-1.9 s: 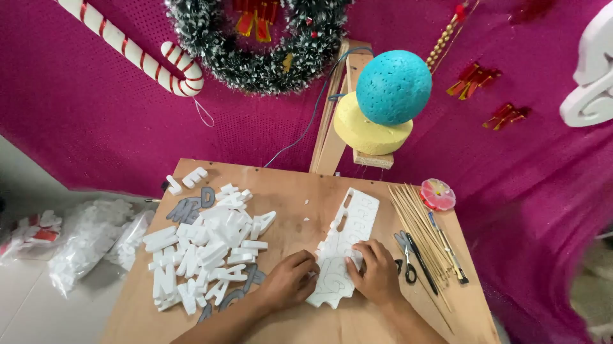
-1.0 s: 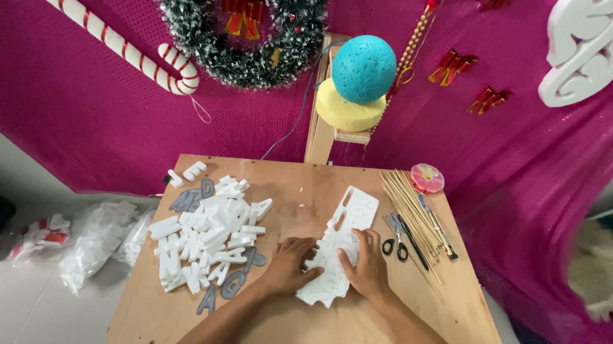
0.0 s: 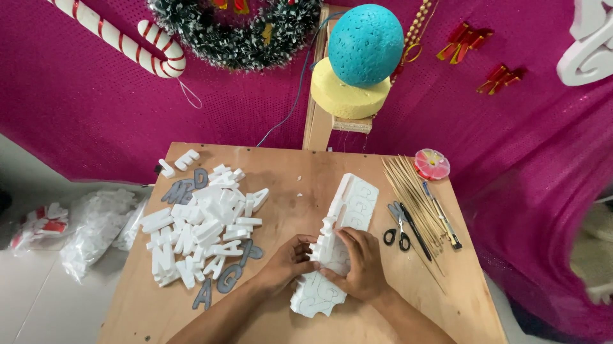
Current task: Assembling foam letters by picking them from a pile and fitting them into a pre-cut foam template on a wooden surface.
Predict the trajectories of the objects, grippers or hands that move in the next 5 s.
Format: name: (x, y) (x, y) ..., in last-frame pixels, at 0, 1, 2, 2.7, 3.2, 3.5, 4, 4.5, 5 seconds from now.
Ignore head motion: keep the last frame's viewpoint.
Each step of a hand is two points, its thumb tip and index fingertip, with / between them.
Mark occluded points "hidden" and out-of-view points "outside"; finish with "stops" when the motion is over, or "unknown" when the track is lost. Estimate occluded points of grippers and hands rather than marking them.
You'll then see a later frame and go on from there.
white foam template sheet: (334, 246) (334, 249) (329, 252) (333, 259) (334, 251) (343, 261) stops
small white foam letter: hidden hidden hidden (332, 249) (344, 237) (348, 243) (329, 250) (325, 250) (315, 240)
left hand: (318, 264)/(317, 244) (318, 262)/(318, 244) (314, 247)/(312, 251) (315, 248)/(312, 252) (317, 269)/(318, 257) (324, 285)/(332, 265) (323, 269)/(325, 239) (314, 259)/(319, 235) (312, 242)/(316, 241)
right hand: (320, 268)/(338, 233) (323, 263)/(337, 237) (319, 267)/(332, 242) (329, 265)/(341, 236) (339, 252)/(359, 226) (341, 251)/(357, 226) (327, 268)/(334, 236) (327, 270)/(331, 241) (329, 259)/(331, 245)

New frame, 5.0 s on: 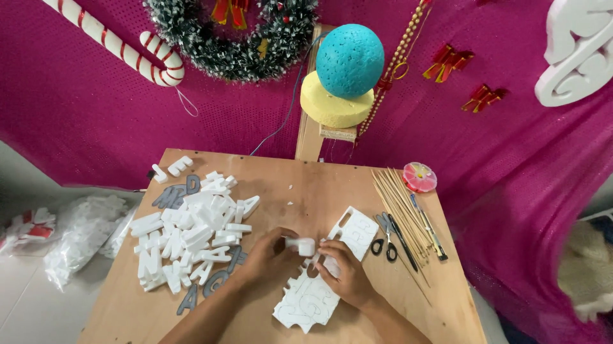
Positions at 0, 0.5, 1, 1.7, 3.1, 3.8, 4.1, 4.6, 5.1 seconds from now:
small white foam letter: (303, 246) (299, 193) (301, 192) (308, 196) stops
left hand: (300, 248)/(304, 247) (291, 188)/(291, 175) (296, 193)/(295, 190) (302, 198)/(305, 192) (300, 201)/(302, 195) stops
right hand: (316, 265)/(319, 251) (319, 265)/(320, 251) (339, 242)/(337, 234) (317, 194)/(310, 186) (317, 202)/(313, 192) stops

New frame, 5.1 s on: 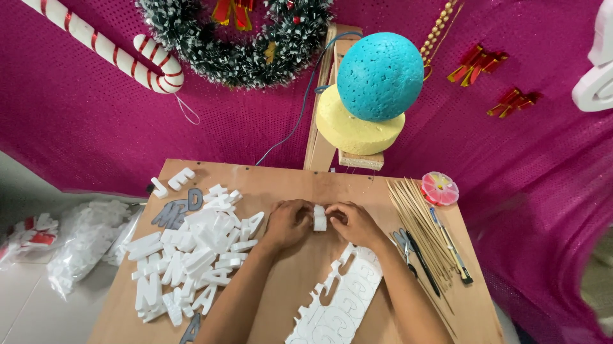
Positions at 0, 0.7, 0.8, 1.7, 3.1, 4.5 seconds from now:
right hand: (331, 220)/(326, 211) (329, 222)/(326, 212) (329, 222)/(326, 213) (330, 223)/(325, 215) (330, 227)/(326, 220) (338, 226)/(329, 224)

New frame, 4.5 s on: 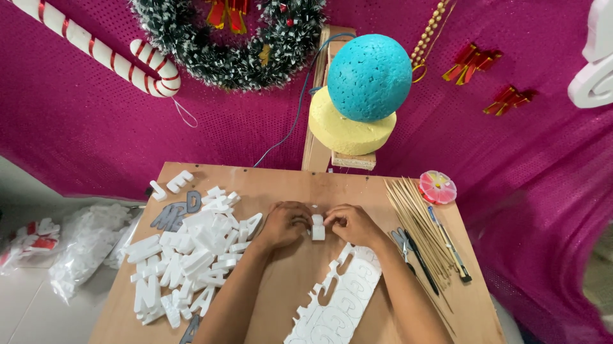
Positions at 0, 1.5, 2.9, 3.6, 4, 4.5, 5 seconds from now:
small white foam letter: (318, 227) (318, 231) (319, 236) (318, 238) (319, 239) stops
left hand: (300, 225)/(311, 224) (301, 227)/(311, 228) (300, 228)/(311, 232) (302, 227)/(307, 236) stops
right hand: (336, 226)/(326, 224) (334, 227)/(324, 227) (335, 227)/(325, 230) (336, 227)/(328, 233) stops

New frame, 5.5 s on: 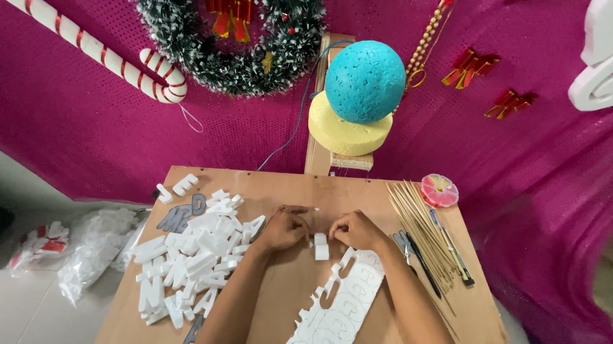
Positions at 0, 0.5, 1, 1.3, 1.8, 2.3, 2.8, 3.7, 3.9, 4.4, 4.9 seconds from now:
white foam template sheet: (343, 301) (343, 301) (343, 301) (336, 295) (341, 300) (337, 303) (338, 304) (343, 305) (342, 303) (347, 301) (348, 267)
small white foam letter: (321, 247) (323, 268) (323, 268) (323, 268) (322, 280) (310, 286) (311, 285) hidden hidden hidden hidden
left hand: (304, 230)/(307, 241) (303, 231)/(306, 243) (304, 226)/(304, 232) (304, 229)/(298, 241) (312, 284)/(326, 268) (306, 290)/(314, 280) (313, 290)/(324, 269) (231, 252)/(225, 231) (242, 252)/(235, 225) outside (323, 327)/(331, 303)
right hand: (337, 234)/(330, 240) (338, 235)/(331, 240) (343, 233)/(335, 234) (358, 236)/(352, 227) (388, 254)/(384, 247) (386, 256)/(380, 251) (381, 258)/(374, 253) (388, 255)/(385, 251) (389, 255)/(385, 251) (362, 278)/(369, 250) (359, 266)/(365, 249)

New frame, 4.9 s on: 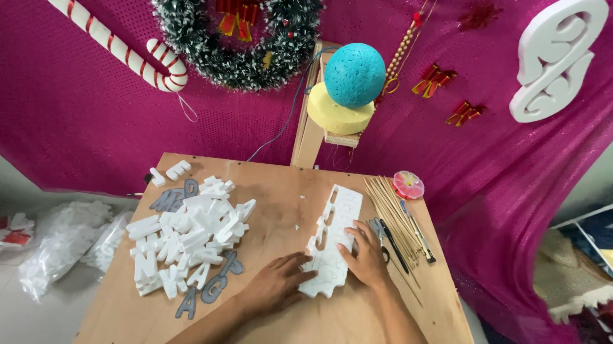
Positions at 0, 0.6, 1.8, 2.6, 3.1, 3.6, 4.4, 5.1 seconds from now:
white foam template sheet: (331, 242) (335, 225) (332, 215) (333, 208) (338, 205) (338, 202) (335, 203) (332, 203)
left hand: (308, 294)/(316, 273) (302, 270)/(306, 254) (297, 256)/(303, 243) (308, 257)/(302, 236) (302, 250)/(308, 233) (305, 239)/(305, 230) stops
right hand: (340, 245)/(345, 231) (339, 238)/(343, 225) (321, 260)/(330, 231) (318, 246)/(330, 225) (330, 234)/(336, 216) (330, 228)/(335, 214) (324, 239)/(335, 211) (323, 240)/(331, 211)

